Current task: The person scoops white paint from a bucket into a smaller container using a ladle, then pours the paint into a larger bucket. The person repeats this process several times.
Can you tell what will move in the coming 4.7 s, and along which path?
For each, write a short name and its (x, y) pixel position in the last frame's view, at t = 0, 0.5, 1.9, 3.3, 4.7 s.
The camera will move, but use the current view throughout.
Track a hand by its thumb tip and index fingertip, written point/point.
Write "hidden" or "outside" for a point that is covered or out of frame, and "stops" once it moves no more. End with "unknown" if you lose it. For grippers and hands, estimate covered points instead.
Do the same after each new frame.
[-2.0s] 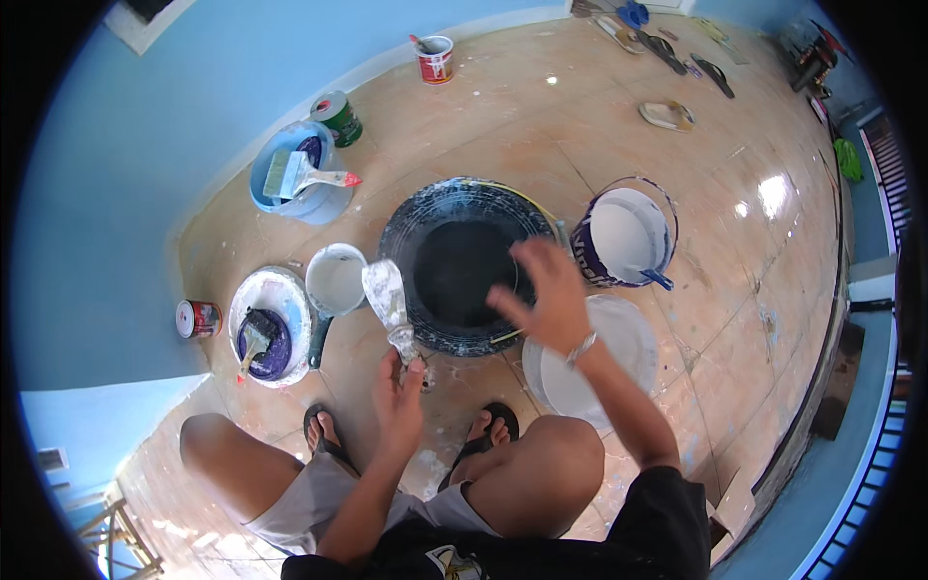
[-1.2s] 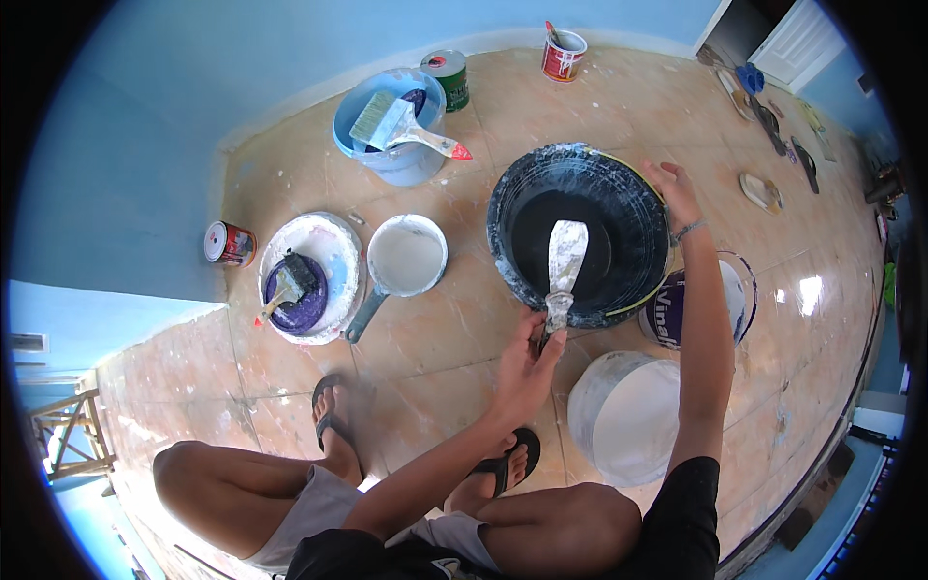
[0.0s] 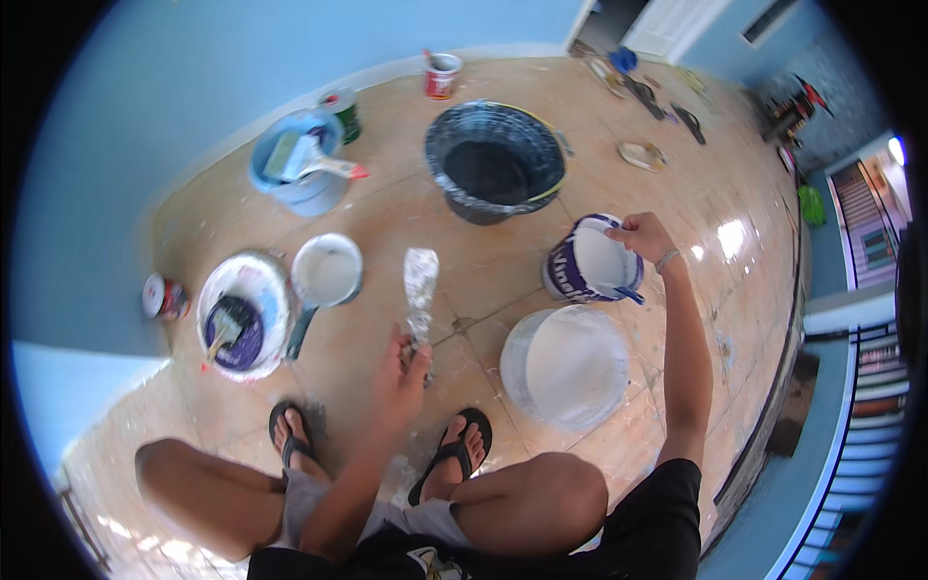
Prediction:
paint-covered putty knife: (419, 307) (365, 332) (182, 303) (337, 306) (267, 342)
purple paint bucket: (593, 261) (529, 266) (446, 292) (459, 289) (459, 289)
ladle with blue handle: (619, 290) (619, 290) (619, 290) (502, 303) (480, 310)
left hand: (427, 349)/(418, 333) (386, 374)/(368, 346) (178, 379)/(197, 348) (329, 341)/(334, 332) (279, 365)/(263, 354)
right hand: (613, 237)/(626, 240) (574, 215)/(605, 222) (441, 230)/(442, 232) (543, 300)/(532, 301) (525, 323)/(519, 319)

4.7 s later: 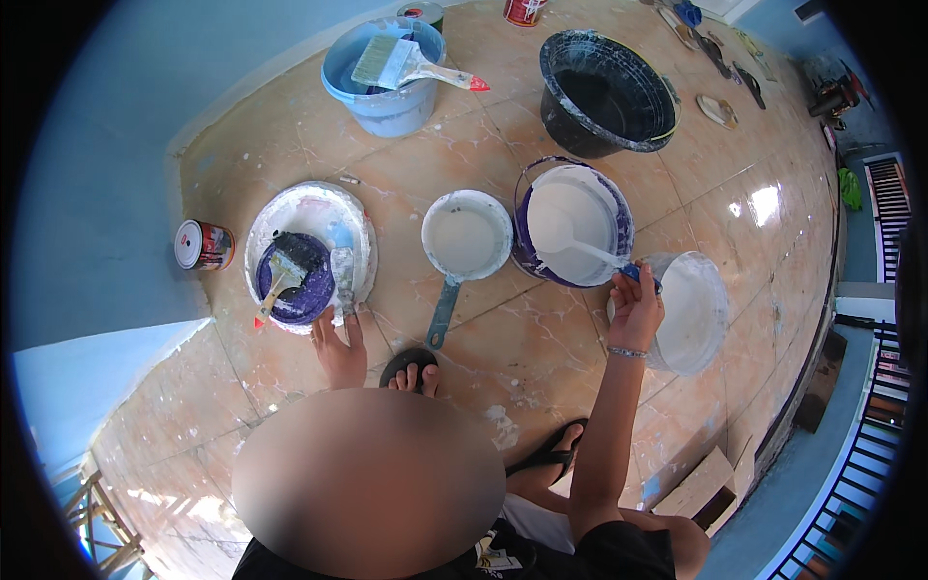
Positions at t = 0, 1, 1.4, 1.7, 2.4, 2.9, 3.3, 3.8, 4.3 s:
ladle with blue handle: (587, 249) (581, 254) (606, 249) (649, 242) (612, 206) (539, 236) (594, 234) (613, 248) (618, 247)
grey-green handled dipper: (465, 238) (498, 225) (494, 217) (463, 222) (419, 234) (422, 232) (427, 229) stops
left hand: (352, 314)/(331, 303) (472, 284)/(466, 289) (473, 275)/(462, 279) stops
right hand: (647, 266)/(637, 262) (639, 275)/(628, 270) (671, 281)/(658, 274) (723, 283)/(708, 271) (703, 281)/(698, 246) (573, 286)/(581, 274) (673, 279)/(657, 265) (661, 273)/(654, 269) (682, 292)/(669, 282)

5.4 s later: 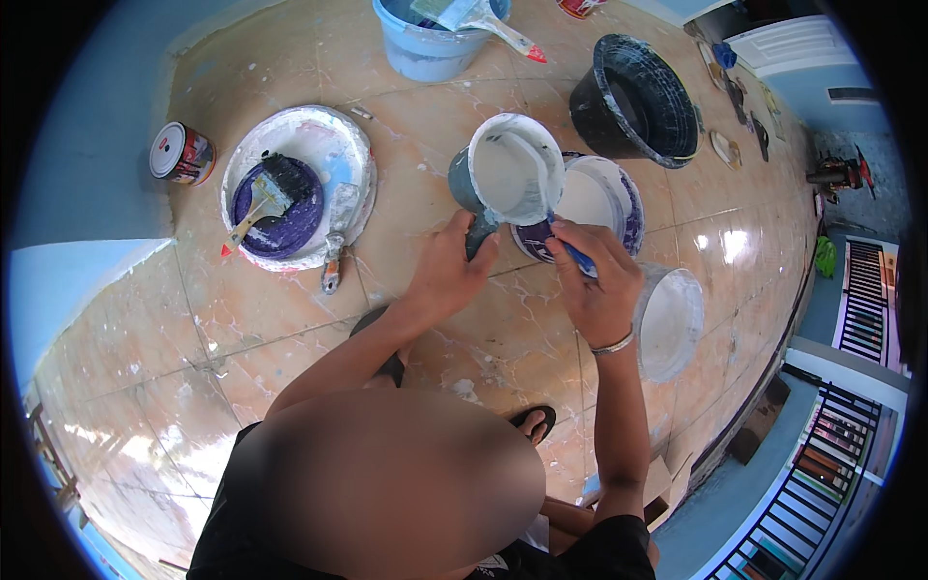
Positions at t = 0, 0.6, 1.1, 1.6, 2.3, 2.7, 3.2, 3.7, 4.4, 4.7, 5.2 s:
ladle with blue handle: (542, 207) (541, 200) (551, 186) (556, 198) (550, 210) (540, 196) (531, 208) (576, 201) (553, 211) (570, 195) (589, 202)
right hand: (555, 243)/(563, 226) (569, 222)/(573, 212) (579, 229)/(583, 214) (604, 217)/(597, 213) (599, 227)/(593, 223) (562, 257)/(568, 237) (554, 255)/(559, 238) (652, 236)/(640, 226) (606, 227)/(596, 223) (655, 241)/(638, 228) (640, 260)/(644, 244)

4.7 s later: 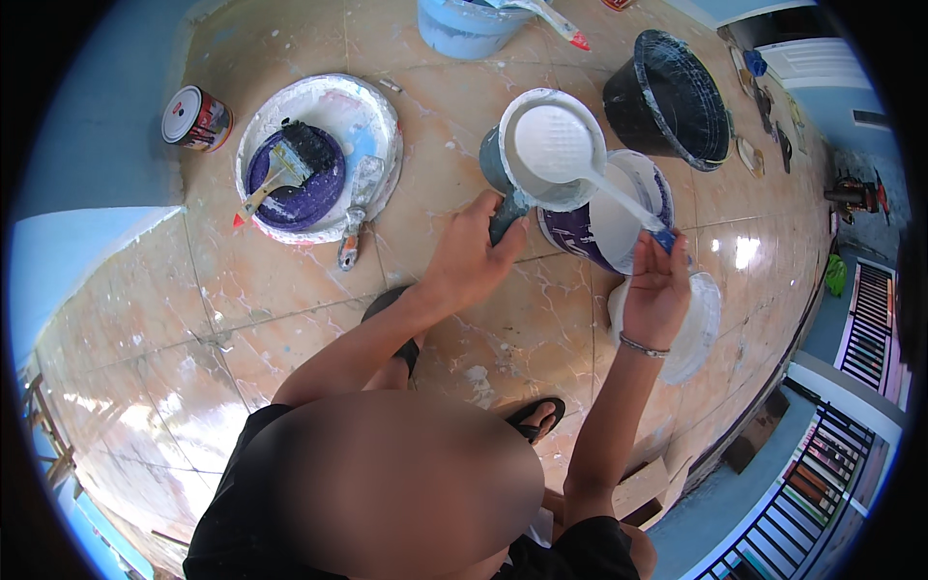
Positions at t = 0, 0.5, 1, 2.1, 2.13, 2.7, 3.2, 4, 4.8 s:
ladle with blue handle: (605, 187) (627, 196) (589, 199) (576, 224) (578, 213) (664, 248) (650, 251) (629, 245) (710, 255)
grey-green handled dipper: (544, 154) (548, 161) (550, 159) (545, 161) (544, 161) (530, 158) (518, 167) (518, 163) (557, 153)
left hand: (524, 223)/(507, 224) (528, 226)/(513, 229) (527, 230)/(510, 228) (529, 230)/(506, 226) (528, 228)/(505, 225) (512, 217)/(495, 223) (499, 221)/(485, 225) (501, 219)/(486, 225) (534, 222)/(511, 211)
right hand: (687, 243)/(670, 228) (675, 261)/(678, 245) (652, 229)/(639, 220) (600, 290)/(618, 275) (599, 291)/(616, 276) (704, 312)/(698, 296) (690, 316)/(683, 300) (668, 277)/(659, 269) (756, 360)/(749, 331)

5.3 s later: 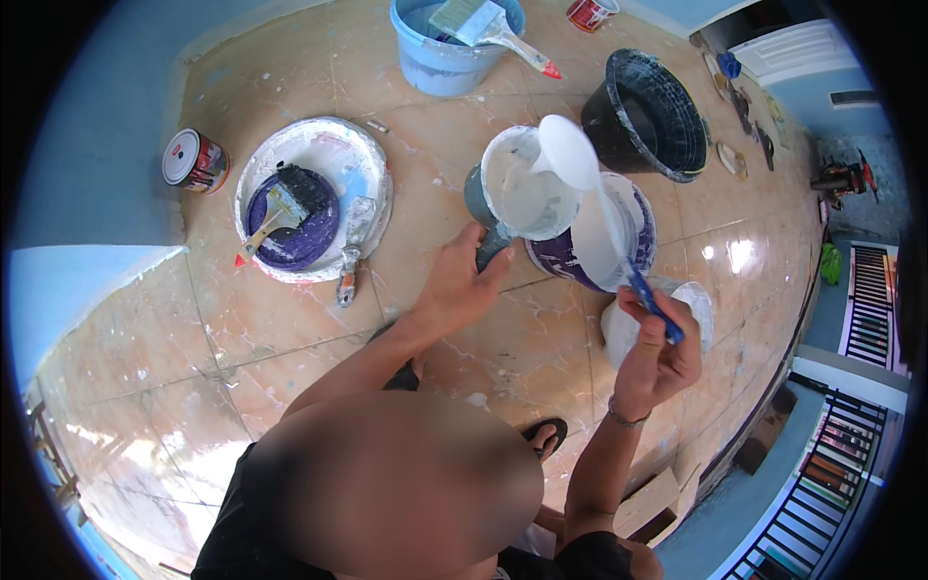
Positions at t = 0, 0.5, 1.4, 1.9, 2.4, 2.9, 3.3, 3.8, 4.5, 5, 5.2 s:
ladle with blue handle: (612, 220) (577, 214) (550, 221) (558, 218) (577, 216) (559, 226) (610, 221) (550, 228) (571, 224) (572, 223) (578, 213)
right hand: (652, 314)/(655, 288) (611, 263)/(611, 247) (590, 247)/(585, 238) (641, 258)/(625, 247) (615, 267)/(615, 252) (631, 260)/(618, 250) (664, 284)/(659, 268) (588, 261)/(587, 250) (632, 252)/(622, 246) (641, 261)/(629, 249) (623, 270)/(622, 255)

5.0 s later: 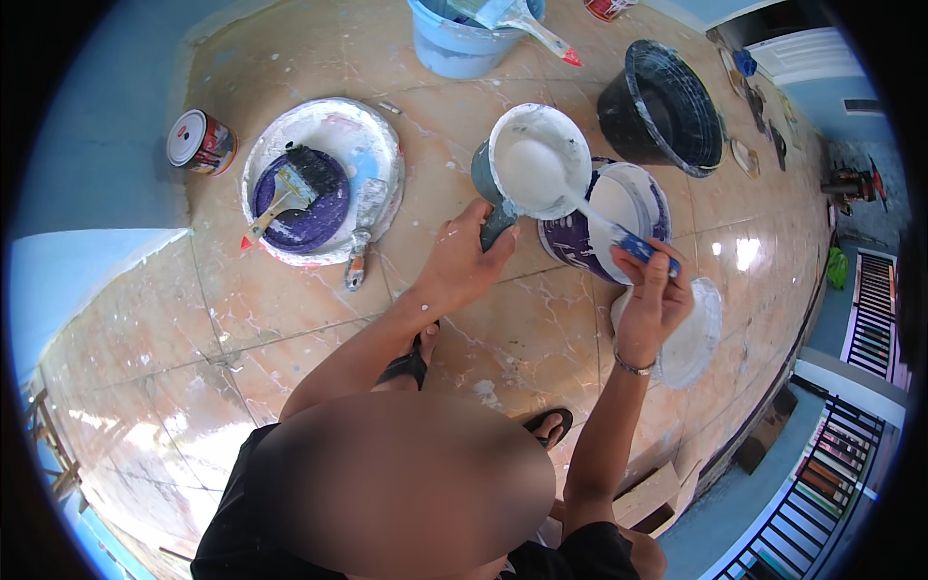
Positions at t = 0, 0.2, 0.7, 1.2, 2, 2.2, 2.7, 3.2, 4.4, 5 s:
ladle with blue handle: (589, 212) (596, 203) (657, 248) (628, 261) (620, 217) (610, 215) (571, 210) (608, 206) (567, 196) (573, 207)
right hand: (657, 254)/(646, 241) (640, 262)/(639, 247) (706, 322)/(695, 305) (671, 299)/(659, 289) (686, 274)/(675, 258) (658, 280)/(656, 261) (630, 241)/(619, 232) (682, 280)/(669, 263) (590, 262)/(596, 246) (618, 229)/(614, 223)

